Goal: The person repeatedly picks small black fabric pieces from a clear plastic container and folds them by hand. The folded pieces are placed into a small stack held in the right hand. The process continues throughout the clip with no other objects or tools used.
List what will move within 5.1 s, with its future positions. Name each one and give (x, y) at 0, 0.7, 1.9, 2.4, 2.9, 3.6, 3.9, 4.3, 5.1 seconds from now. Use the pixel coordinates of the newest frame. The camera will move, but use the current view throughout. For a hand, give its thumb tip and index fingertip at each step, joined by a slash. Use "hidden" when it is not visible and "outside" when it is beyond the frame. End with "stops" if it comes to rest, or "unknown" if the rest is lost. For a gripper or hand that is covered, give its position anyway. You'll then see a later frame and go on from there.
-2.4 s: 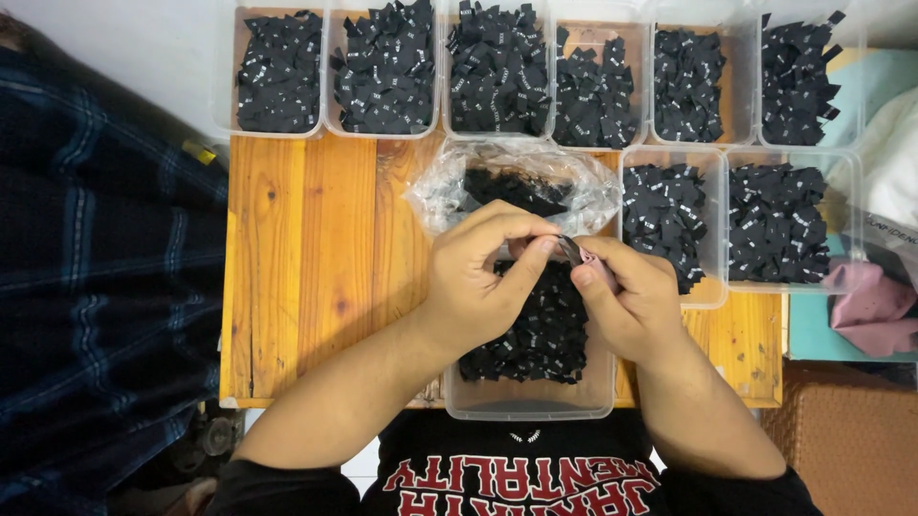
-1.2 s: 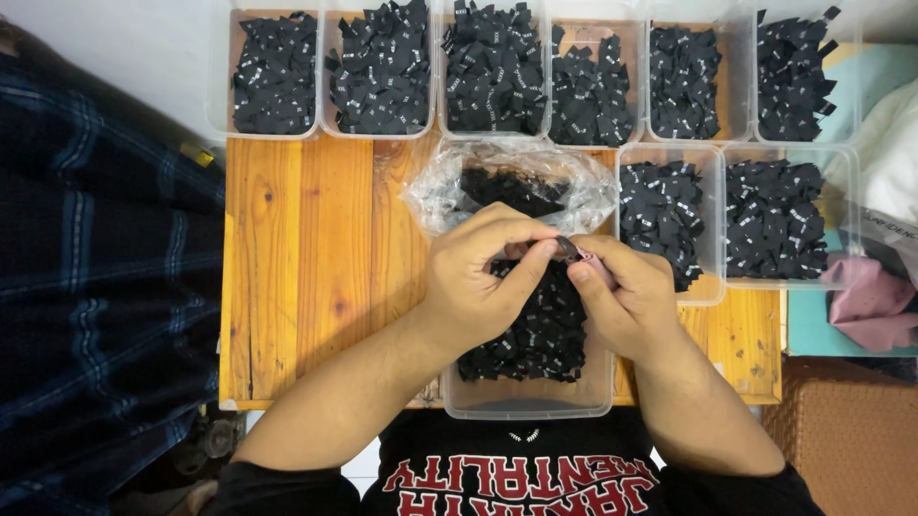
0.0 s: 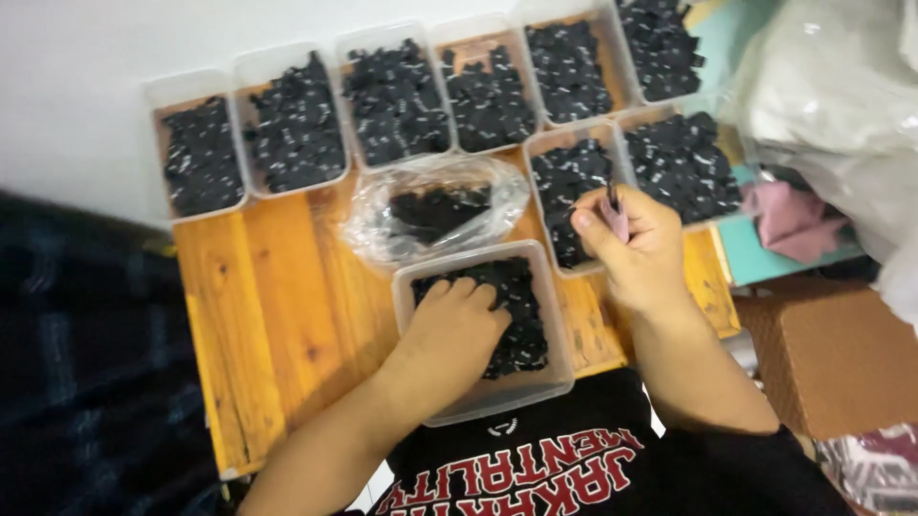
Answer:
pink-handled thread snips: (615, 216) (715, 190) (534, 213) (525, 220) (526, 225) (517, 241) (514, 243) (510, 241) (498, 250)
small black fabric label: (577, 209) (693, 171) hidden hidden hidden hidden hidden hidden hidden
small black fabric label: hidden hidden (477, 227) (471, 237) (473, 239) (470, 246) (463, 241) (450, 235) (450, 245)
left hand: (492, 330)/(498, 324) (469, 316)/(495, 315) (473, 252)/(458, 224) (468, 250)/(463, 244) (461, 244)/(463, 241) (470, 253)/(464, 249) (461, 246)/(455, 230) (448, 242)/(441, 234) (443, 243)/(447, 239)
right hand: (578, 209)/(579, 207) (691, 180)/(703, 152) (492, 220)/(490, 219) (488, 226)/(485, 220) (487, 229)/(489, 228) (474, 243)/(473, 235) (478, 246)/(480, 242) (481, 244)/(472, 228) (479, 259)/(469, 237)

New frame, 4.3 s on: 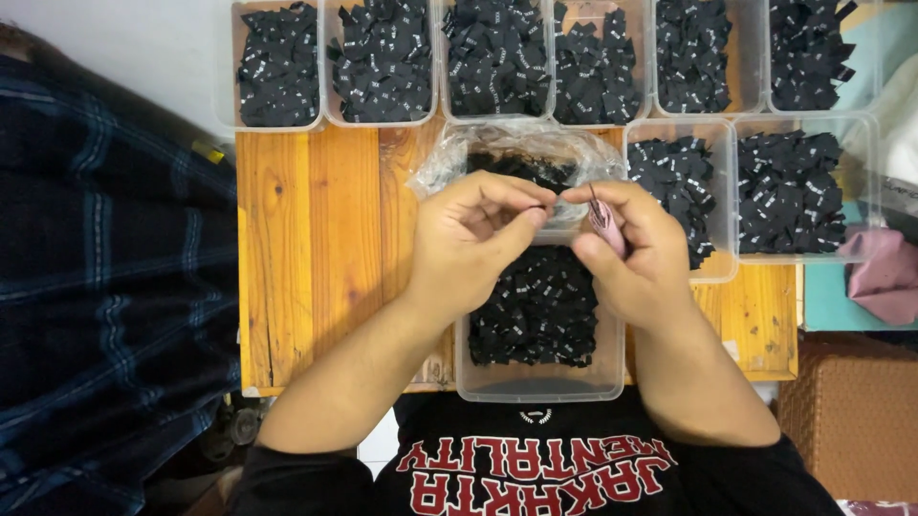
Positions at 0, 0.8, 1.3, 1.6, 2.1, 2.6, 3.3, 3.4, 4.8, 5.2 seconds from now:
pink-handled thread snips: (605, 224) (591, 230) (593, 230) (592, 230) (592, 230) (598, 228) (618, 241) (617, 297) hidden hidden
left hand: (544, 209)/(540, 198) (544, 209)/(550, 205) (543, 210)/(547, 211) (545, 213)/(548, 212) (544, 212)/(548, 213) (544, 209)/(550, 212) (545, 204)/(552, 200) (544, 201)/(550, 197) (533, 198)/(543, 176) (533, 198)/(541, 177)
right hand: (573, 220)/(566, 200) (567, 235)/(561, 209) (570, 230)/(560, 208) (567, 229)/(556, 208) (568, 228)/(555, 208) (574, 225)/(560, 214) (592, 262)/(587, 221) (625, 322)/(576, 294) (567, 416)/(531, 441) (558, 395)/(533, 426)

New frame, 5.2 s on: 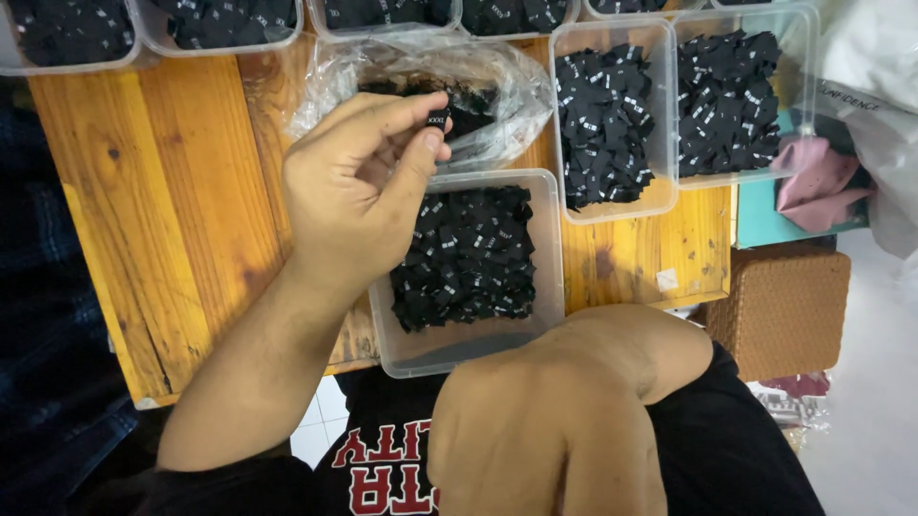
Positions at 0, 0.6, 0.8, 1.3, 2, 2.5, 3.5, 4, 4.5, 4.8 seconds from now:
pink-handled thread snips: hidden hidden (568, 501) (573, 502) (548, 455) (642, 399) (659, 141) (681, 122) (684, 121) (662, 130)
small black fabric label: (438, 119) (436, 122) (438, 123) (434, 125) (438, 129) (409, 106) (367, 34) hidden hidden hidden
left hand: (434, 130)/(439, 100) (433, 132)/(436, 100) (434, 134)/(437, 102) (431, 139)/(431, 109) (437, 145)/(435, 115) (408, 122)/(397, 94) (382, 37)/(385, 4) (403, 291)/(448, 271) (428, 287)/(450, 291) (454, 262)/(469, 246)
right hand: (458, 395)/(438, 426) (443, 343)/(445, 382) (473, 348)/(482, 383) (512, 401)/(537, 438) (522, 483)/outside outside/(634, 497) (646, 172)/(629, 90) (657, 125)/(618, 99) (661, 121)/(626, 96) (639, 137)/(595, 102)

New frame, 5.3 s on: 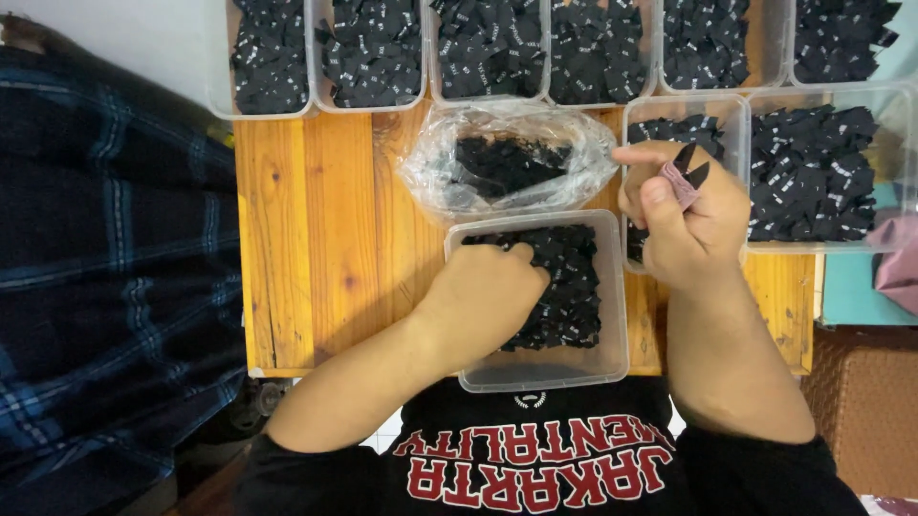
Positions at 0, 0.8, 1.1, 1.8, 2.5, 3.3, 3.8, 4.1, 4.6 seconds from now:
pink-handled thread snips: (680, 183) (602, 254) (606, 268) (602, 255) (621, 244) (624, 243) (572, 249) stops
small black fabric label: hidden (548, 265) (562, 278) (545, 254) (551, 242) (556, 236) (529, 232) stops
left hand: (505, 283)/(516, 300) (547, 276)/(548, 241) (525, 259)/(537, 228) (537, 238)/(545, 255) (540, 244)/(536, 229) (543, 238)/(543, 224) (516, 228)/(519, 217) (518, 235)/(519, 225) (522, 236)/(524, 228)
right hand: (654, 176)/(621, 156) (554, 265)/(556, 253) (558, 288)/(560, 279) (546, 264)/(554, 257) (558, 244)/(566, 240) (572, 243)/(571, 223) (568, 252)/(558, 241) (563, 259)/(554, 246) (561, 253)/(549, 245)

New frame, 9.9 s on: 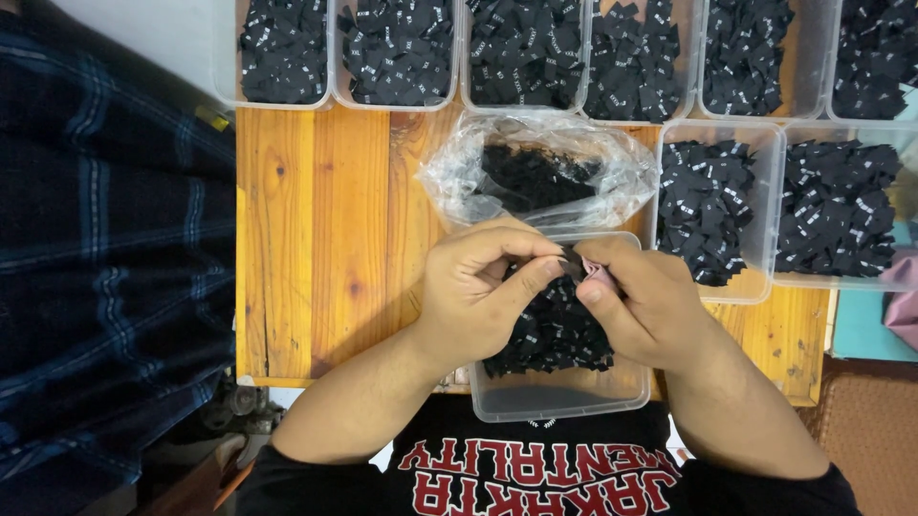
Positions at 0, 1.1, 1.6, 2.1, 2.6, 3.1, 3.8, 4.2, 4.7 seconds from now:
pink-handled thread snips: (591, 271) (600, 252) (618, 265) (638, 267) (642, 263) (636, 261) (725, 228) (903, 201) (863, 208)
small black fabric label: (564, 257) (554, 241) (580, 263) (573, 257) (576, 250) (580, 253) (645, 218) hidden hidden
left hand: (562, 253)/(562, 253) (549, 240)/(550, 233) (571, 259)/(566, 247) (577, 264)/(578, 231) (563, 249)/(568, 229) (573, 256)/(575, 238) (550, 325)/(564, 318) (537, 327)/(552, 339) (564, 306)/(574, 303)
right hand: (585, 268)/(572, 263) (597, 251)/(579, 249) (573, 272)/(582, 247) (587, 261)/(590, 256) (591, 259)/(591, 251) (588, 257)/(590, 251) (673, 221)/(667, 231) (878, 184)/(865, 198) (820, 199)/(823, 187)

